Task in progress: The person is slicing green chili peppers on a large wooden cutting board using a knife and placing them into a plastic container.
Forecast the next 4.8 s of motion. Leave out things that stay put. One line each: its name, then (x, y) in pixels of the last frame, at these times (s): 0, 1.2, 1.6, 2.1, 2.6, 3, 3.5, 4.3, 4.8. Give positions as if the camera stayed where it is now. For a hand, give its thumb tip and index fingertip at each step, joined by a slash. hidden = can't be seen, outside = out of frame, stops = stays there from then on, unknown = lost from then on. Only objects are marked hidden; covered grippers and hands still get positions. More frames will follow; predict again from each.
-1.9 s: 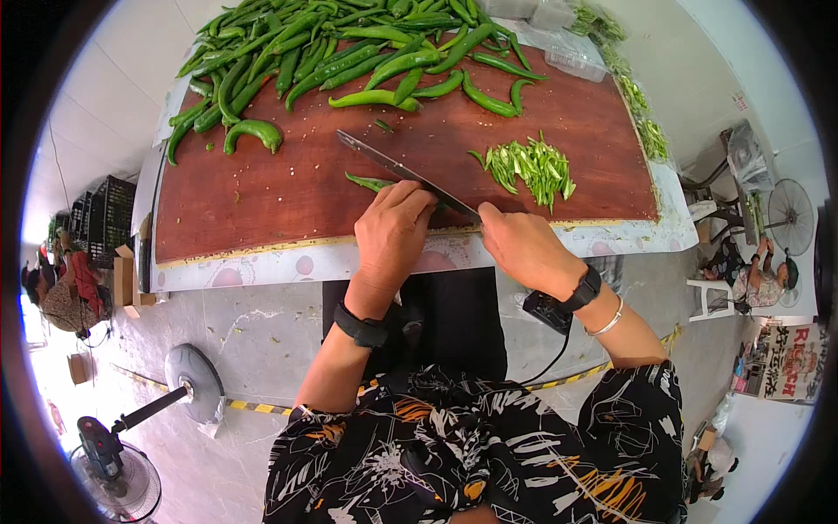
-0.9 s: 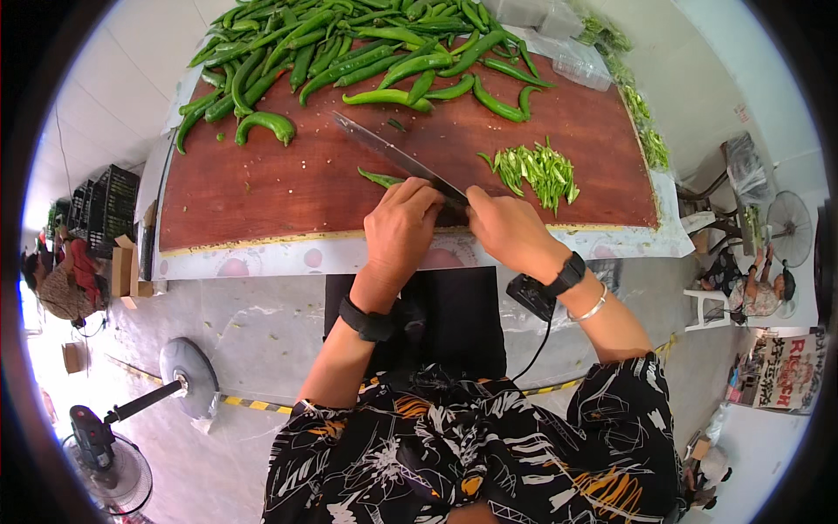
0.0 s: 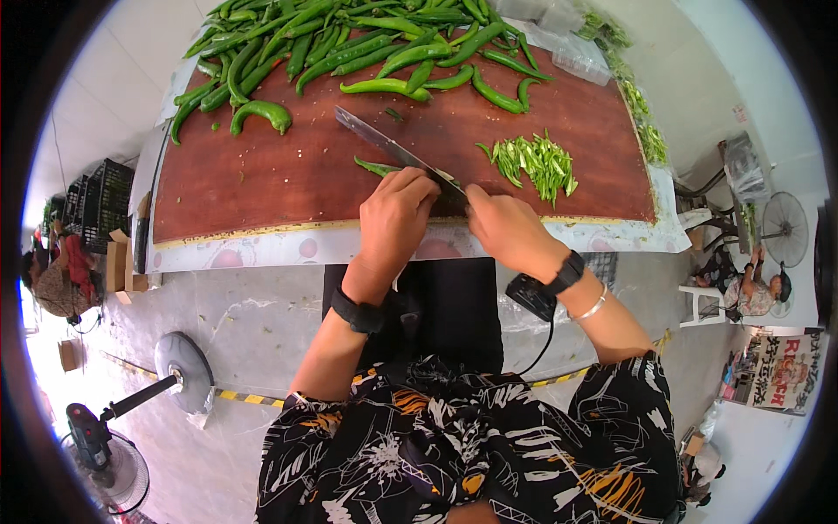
kitchen knife with light blue handle: (415, 164) (421, 174) (408, 167) (408, 167) (406, 163) (395, 161) (401, 164) (386, 155) (480, 140)
green chili pepper: (385, 170) (376, 173) (377, 173) (374, 172) (375, 171) (377, 172) (379, 172) (380, 172) (417, 189)
left hand: (429, 196)/(432, 194) (424, 198)/(426, 193) (425, 197)/(427, 193) (421, 195)/(423, 189) (418, 195)/(422, 189) (419, 197)/(422, 190) (419, 198)/(421, 193) (417, 197)/(420, 193) (412, 192)/(420, 181)
right hand: (472, 216)/(478, 206) (483, 223)/(490, 217) (470, 212)/(476, 204) (467, 215)/(474, 208) (466, 209)/(473, 201) (458, 208)/(463, 202) (460, 216)/(467, 207) (439, 198)/(446, 191) (509, 198)/(517, 205)

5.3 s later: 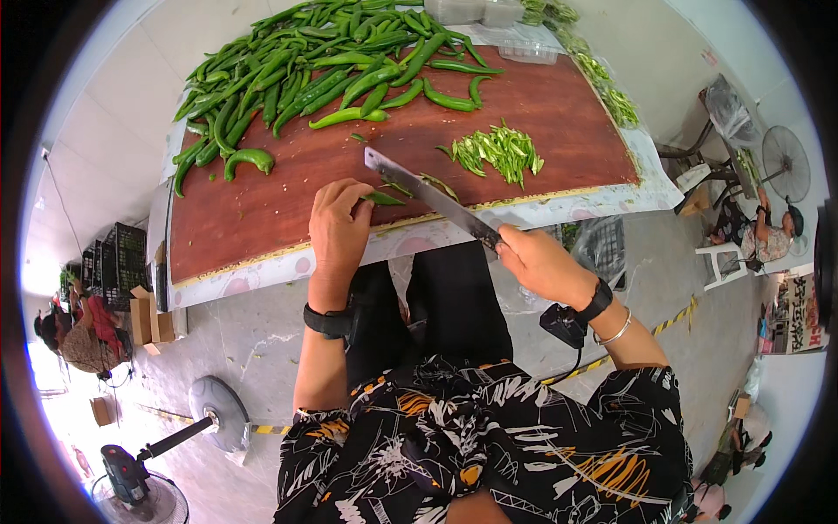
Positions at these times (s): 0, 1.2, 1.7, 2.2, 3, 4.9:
kitchen knife with light blue handle: (441, 204) (412, 189) (407, 190) (400, 186) (389, 179) (413, 185)
green chili pepper: (382, 198) (416, 200) (415, 201) (415, 200) hidden (385, 198)
left hand: (365, 202)/(367, 190) (405, 201)/(404, 196) (403, 201)/(403, 197) (403, 203)/(402, 197) (403, 202)/(402, 198) (374, 200)/(377, 186)
right hand: (497, 250)/(509, 247) (475, 227)/(484, 220) (470, 225)/(477, 217) (466, 220)/(472, 214) (449, 219)/(457, 211) (471, 223)/(480, 216)

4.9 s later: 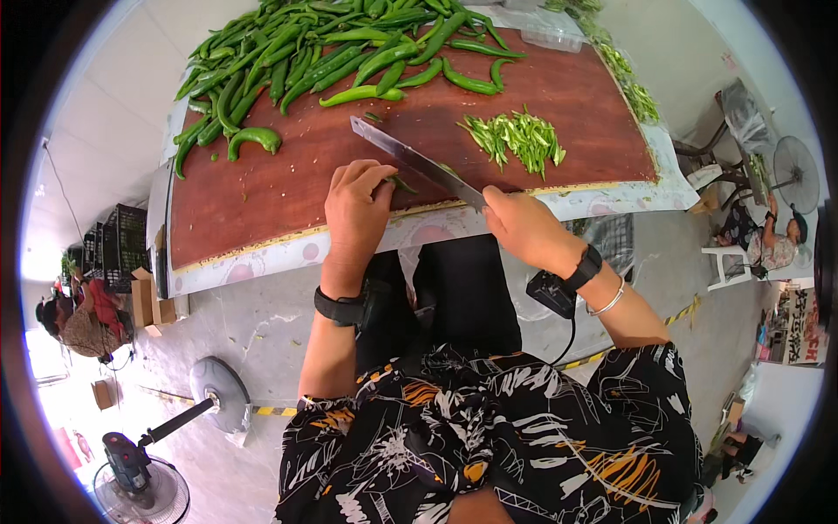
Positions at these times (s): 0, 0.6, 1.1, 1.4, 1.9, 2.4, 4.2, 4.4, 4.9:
kitchen knife with light blue handle: (429, 170) (472, 157) (439, 175) (406, 157) (414, 162) (406, 160) (423, 168) (421, 171) (403, 162)
green chili pepper: (399, 182) (436, 181) (438, 181) hidden hidden hidden hidden hidden hidden
left hand: (388, 184)/(391, 169) (423, 177)/(424, 173) (424, 180)/(424, 177) (423, 180)/(423, 178) (424, 182)/(423, 182) (418, 184)/(419, 181) (413, 180)/(415, 175) (413, 183)/(416, 177) (406, 183)/(411, 178)
right hand: (488, 212)/(497, 206) (524, 211)/(533, 207) (499, 219)/(507, 211) (471, 201)/(479, 194) (473, 204)/(480, 197) (469, 200)/(474, 193) (481, 210)/(490, 207) (485, 212)/(492, 207) (465, 200)/(467, 194)

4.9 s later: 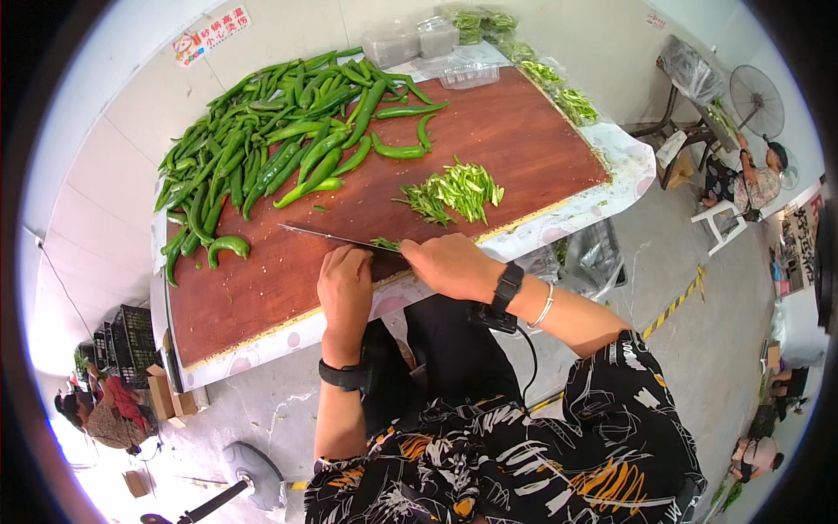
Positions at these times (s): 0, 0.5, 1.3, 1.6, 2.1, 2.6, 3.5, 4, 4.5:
kitchen knife with light blue handle: (356, 242) (476, 157) (534, 130) (499, 100) (520, 126) (513, 122) (565, 165) (557, 248) (534, 252)
clear plastic clamshell container: (469, 72) (469, 72) (469, 72) (469, 72) (475, 81) (449, 84) (469, 120) stops
left hand: (364, 260)/(367, 255) (397, 253)/(397, 230) (422, 226)/(428, 184) (427, 250)/(429, 215) (351, 316)/(348, 295) (344, 321)/(340, 301) (358, 309)/(351, 282) (393, 274)/(388, 242) (391, 260)/(384, 233)
right hand: (420, 263)/(421, 257) (505, 205)/(508, 212) (543, 178)/(546, 171) (519, 151)/(521, 122) (552, 172)/(542, 148) (559, 153)/(547, 137) (608, 205)/(589, 171) (591, 300)/(583, 296) (571, 292)/(564, 285)

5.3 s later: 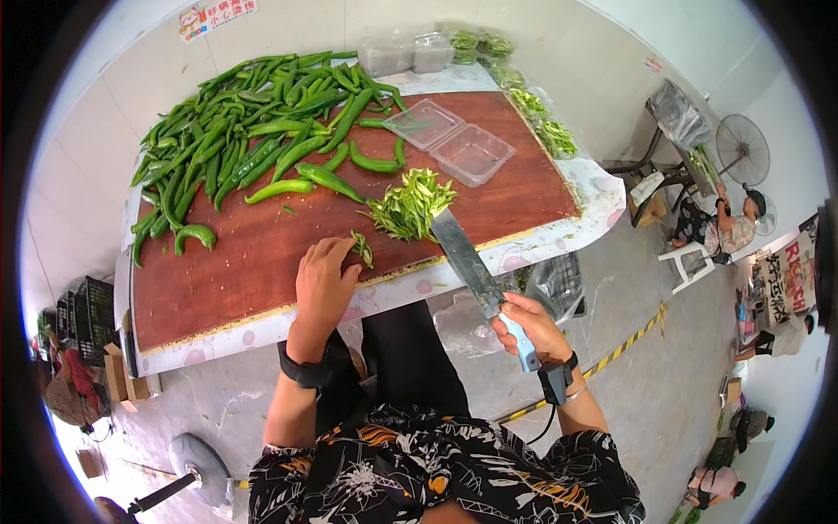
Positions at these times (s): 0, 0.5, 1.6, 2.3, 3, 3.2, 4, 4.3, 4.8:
kitchen knife with light blue handle: (473, 272) (484, 247) (502, 209) (522, 202) (534, 219) (538, 223) (502, 281) (489, 272) (460, 279)
bunch of sliced green pepper strips: (423, 196) (442, 156) (471, 162) stops
bunch of sliced green pepper strips: (392, 217) (392, 217) (392, 217) (392, 217) (392, 217) (392, 217) (389, 208) (437, 215) (403, 214)
left hand: (354, 268)/(352, 240) (355, 271)/(353, 243) (353, 273)/(351, 245) (456, 204)/(461, 157) (446, 166)/(440, 150) (455, 161)/(456, 149) (445, 209)/(449, 186) (423, 224)/(428, 205) (372, 251)/(369, 206)
right hand: (503, 307)/(495, 306) (511, 283)/(497, 281) (518, 254)/(513, 261) (531, 265)/(523, 252) (540, 286)/(534, 270) (540, 288)/(533, 275) (523, 335)/(519, 332) (512, 326)/(507, 323) (487, 319)/(473, 311)

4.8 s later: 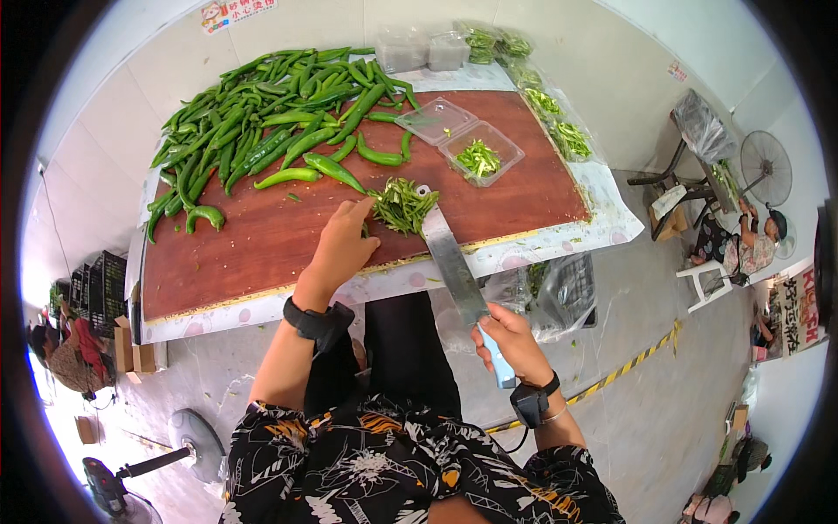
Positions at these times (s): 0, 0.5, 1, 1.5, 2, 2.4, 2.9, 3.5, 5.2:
kitchen knife with light blue handle: (458, 276) (439, 273) (439, 264) (475, 237) (492, 216) (495, 203) (489, 201) (504, 198) (486, 281)
bunch of sliced green pepper strips: (402, 207) (401, 201) (406, 188) (470, 153) (477, 159) stops
left hand: (373, 243)/(373, 198) (391, 225)/(384, 191) (397, 208)/(391, 176) (450, 165)/(451, 137) (452, 141)/(459, 122) (445, 156)/(452, 140) (446, 154)/(448, 150) (447, 152)/(449, 149) (417, 203)/(424, 184)
right hand: (482, 320)/(470, 310) (462, 313)/(452, 310) (465, 308)/(453, 300) (495, 280)/(482, 276) (514, 252)/(493, 247) (518, 251)/(498, 244) (515, 254)/(494, 247) (523, 255)/(509, 249) (508, 332)/(505, 337)

